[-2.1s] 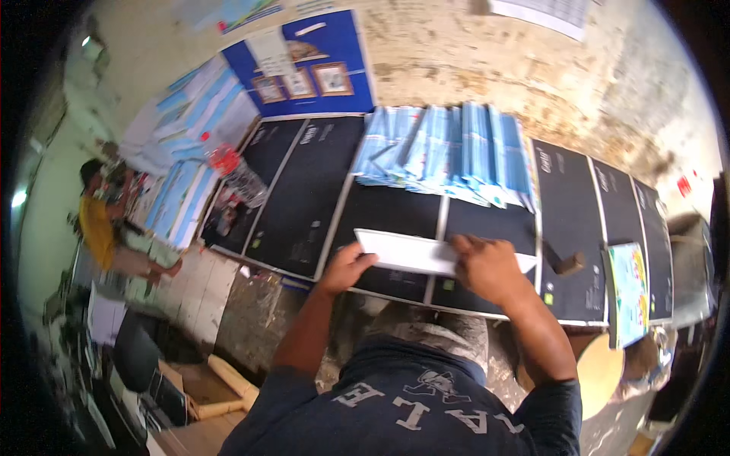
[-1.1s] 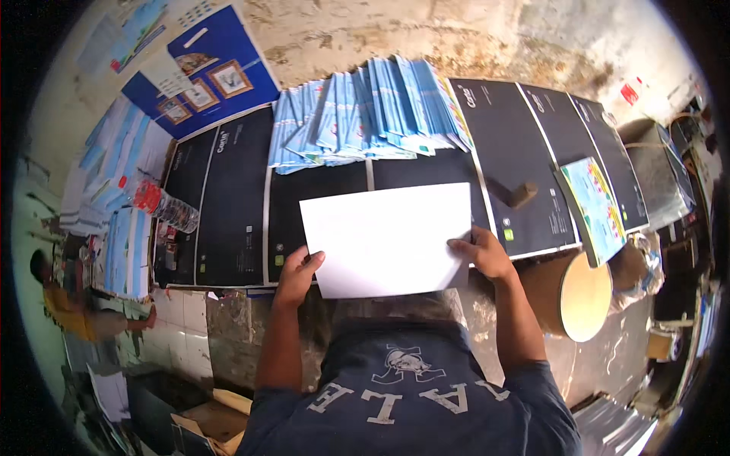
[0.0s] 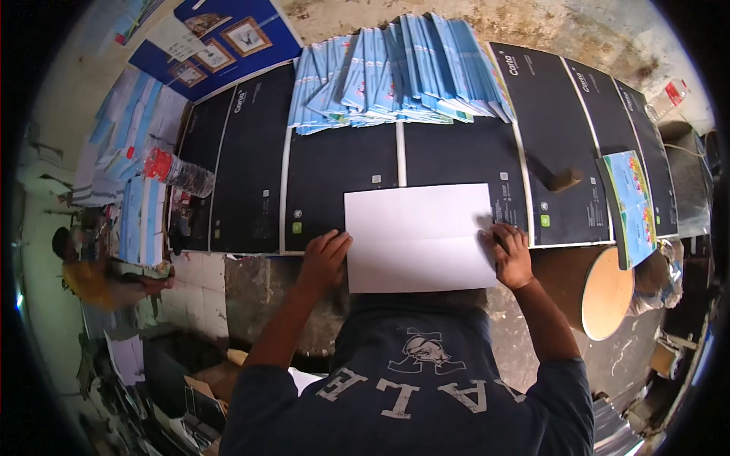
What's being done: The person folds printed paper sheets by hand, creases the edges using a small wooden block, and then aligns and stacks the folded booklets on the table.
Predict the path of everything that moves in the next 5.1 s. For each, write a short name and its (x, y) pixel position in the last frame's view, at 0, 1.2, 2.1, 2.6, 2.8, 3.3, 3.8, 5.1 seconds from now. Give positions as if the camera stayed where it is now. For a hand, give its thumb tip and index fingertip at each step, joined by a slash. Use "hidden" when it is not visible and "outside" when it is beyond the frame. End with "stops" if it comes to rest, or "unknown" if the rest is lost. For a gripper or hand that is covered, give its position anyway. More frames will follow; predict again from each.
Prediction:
stack of printed booklet cover sheets: (420, 238) (414, 214) (421, 208) (427, 206) (414, 211) (403, 218) (433, 202) (407, 207)
left hand: (339, 262)/(349, 240) (351, 237)/(328, 238) (373, 221)/(421, 228) (386, 219)/(417, 230) (377, 216)/(411, 227) (368, 218)/(393, 219) (392, 223)/(410, 221) (418, 207)/(389, 175)
right hand: (496, 252)/(486, 234) (466, 217)/(496, 236) (466, 218)/(492, 236) (466, 218)/(488, 234) (440, 214)/(470, 190) (425, 223)/(451, 163) (391, 210)/(425, 164) (408, 217)/(408, 184)

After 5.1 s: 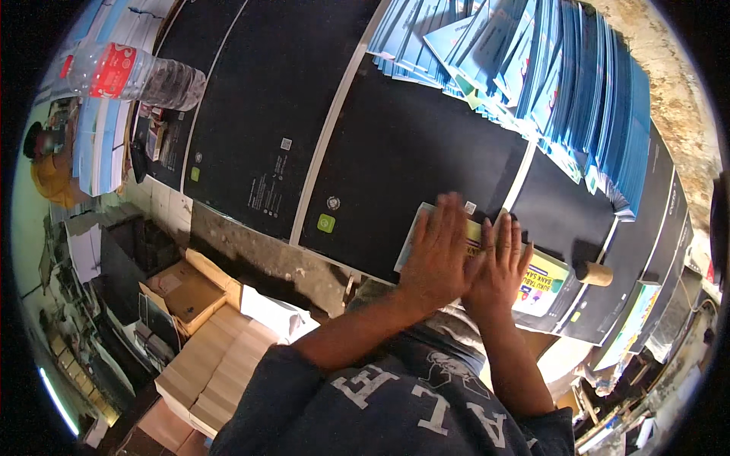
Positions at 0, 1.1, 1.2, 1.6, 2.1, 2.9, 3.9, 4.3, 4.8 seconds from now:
small brown wooden block: (593, 274) (593, 274) (593, 274) (563, 274) (518, 304) (487, 312) (464, 306) (443, 313) (402, 311)
left hand: (499, 277)/(493, 225) (477, 268)/(486, 233) (472, 267)/(487, 239) (474, 266)/(494, 241) (470, 268)/(491, 248) (475, 270)/(496, 254) (474, 272)/(494, 255) (471, 272)/(494, 261) (473, 266)/(498, 251)
right hand: (472, 256)/(492, 220) (494, 263)/(522, 232) (497, 262)/(525, 233) (561, 278)/(581, 268) (533, 325)/(529, 319) (490, 334)/(493, 338) (463, 328)/(465, 335) (436, 329)/(445, 336) (390, 327)/(402, 333)

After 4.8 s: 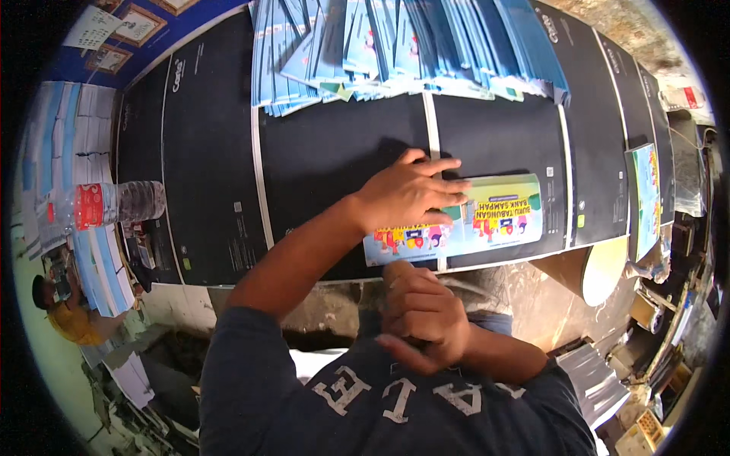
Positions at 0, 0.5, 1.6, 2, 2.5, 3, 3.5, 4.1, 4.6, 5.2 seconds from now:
stack of printed booklet cover sheets: (456, 220) (465, 217) (481, 215) (473, 214) (470, 212) (466, 215) (458, 219) (464, 217) stops
small brown wooden block: (405, 296) (379, 288) (534, 264) (551, 262) (545, 280) (479, 283) (433, 287) (383, 283) (473, 267) (468, 267)
left hand: (446, 224)/(461, 199) (446, 219)/(461, 200) (427, 217)/(457, 208) (421, 226)/(451, 206) (423, 221)/(455, 205) (435, 225)/(458, 202) (442, 209)/(462, 183) (442, 208)/(469, 172) (405, 173)/(402, 131) (368, 204)/(363, 205)
right hand: (385, 311)/(397, 311) (355, 308)/(373, 302) (495, 300)/(505, 299) (530, 278)/(531, 276) (532, 339)/(531, 307) (483, 296)/(476, 301) (432, 296)/(428, 296) (381, 308)/(378, 304) (491, 263)/(463, 272) (486, 259)/(458, 265)

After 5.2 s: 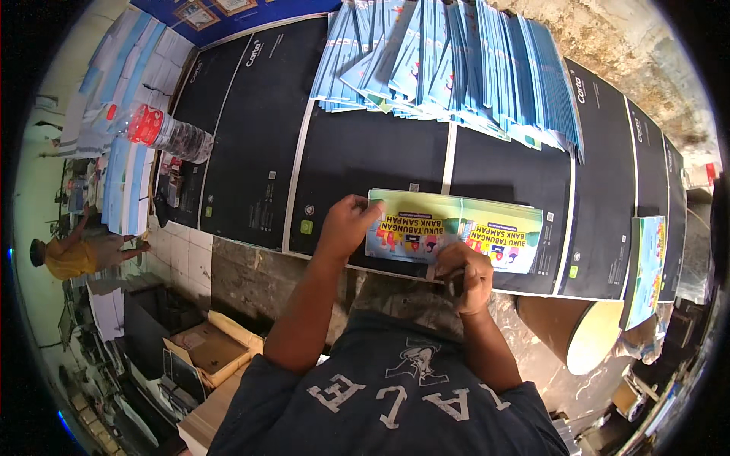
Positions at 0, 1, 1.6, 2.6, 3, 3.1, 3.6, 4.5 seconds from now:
small brown wooden block: (453, 275) (458, 272) (410, 289) (377, 275) (437, 271) (421, 281) (427, 262) (545, 286)
left hand: (382, 203)/(378, 205) (404, 219)/(426, 207) (413, 232)/(427, 223) (408, 232)/(421, 222) (408, 231)/(423, 219) (410, 231)/(426, 219) (406, 229)/(417, 214) (444, 233)/(453, 199)
right hand: (468, 267)/(445, 272) (475, 267)/(453, 269) (409, 285)/(402, 287) (379, 294)/(378, 289) (448, 269)/(429, 277) (426, 285)/(412, 286) (438, 257)/(416, 267) (563, 303)/(527, 286)

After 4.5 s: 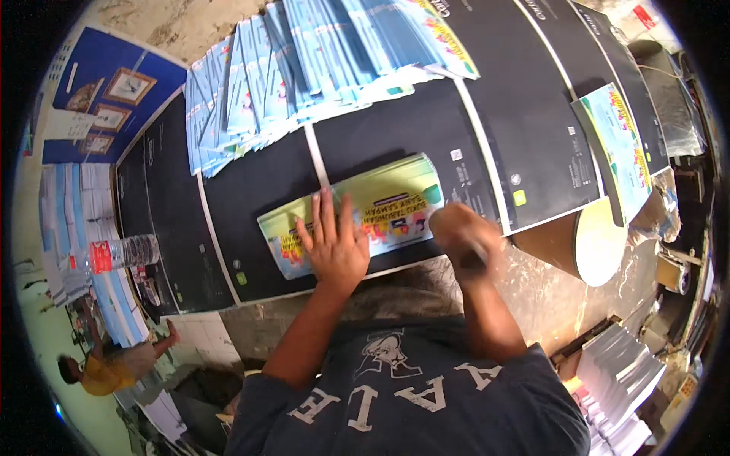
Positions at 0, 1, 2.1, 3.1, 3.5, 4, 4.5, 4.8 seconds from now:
small brown wooden block: (460, 242) (348, 272) (357, 275) (311, 282) (290, 282) (272, 295) (289, 287) (458, 229)
left hand: (355, 227)/(343, 194) (290, 244)/(272, 236) (300, 242)/(275, 223) (305, 248)/(308, 220) (308, 251)/(314, 225) (305, 244)/(316, 228) (297, 243)/(305, 228) (287, 239)/(296, 225)
right hand: (486, 255)/(444, 249) (370, 254)/(360, 262) (378, 261)/(367, 257) (327, 266)/(338, 274) (306, 268)/(324, 278) (292, 285)/(304, 294) (301, 287)/(307, 289) (489, 210)/(451, 220)

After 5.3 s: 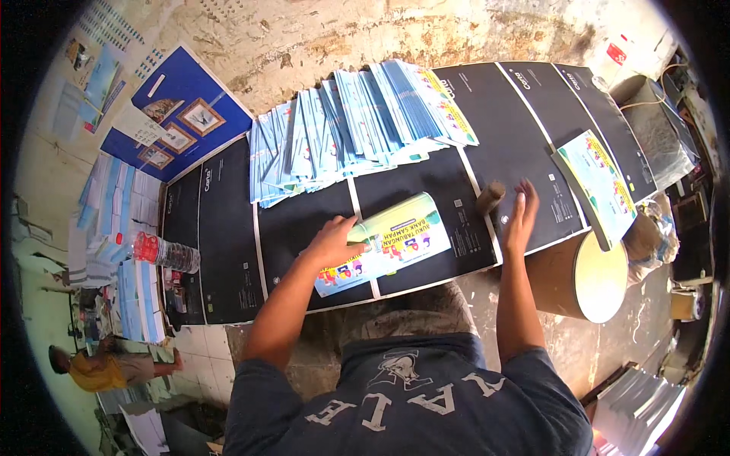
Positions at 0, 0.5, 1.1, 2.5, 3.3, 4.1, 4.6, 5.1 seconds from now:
stack of printed booklet cover sheets: (379, 244) (400, 272) (360, 237) (373, 273) (364, 267) (366, 264) (369, 266) (377, 258)
left hand: (367, 250)/(356, 220) (381, 293)/(380, 271) (357, 283)/(343, 263) (340, 282)/(353, 277) (326, 280)/(339, 273) (322, 280)/(337, 271) (337, 278)/(350, 270) (324, 275)/(333, 263)
right hand: (522, 197)/(519, 191) (404, 295)/(402, 278) (378, 263)/(375, 239) (395, 270)/(407, 276) (421, 254)/(432, 262) (429, 258)/(436, 258) (395, 270)/(401, 259) (429, 244)/(426, 246)

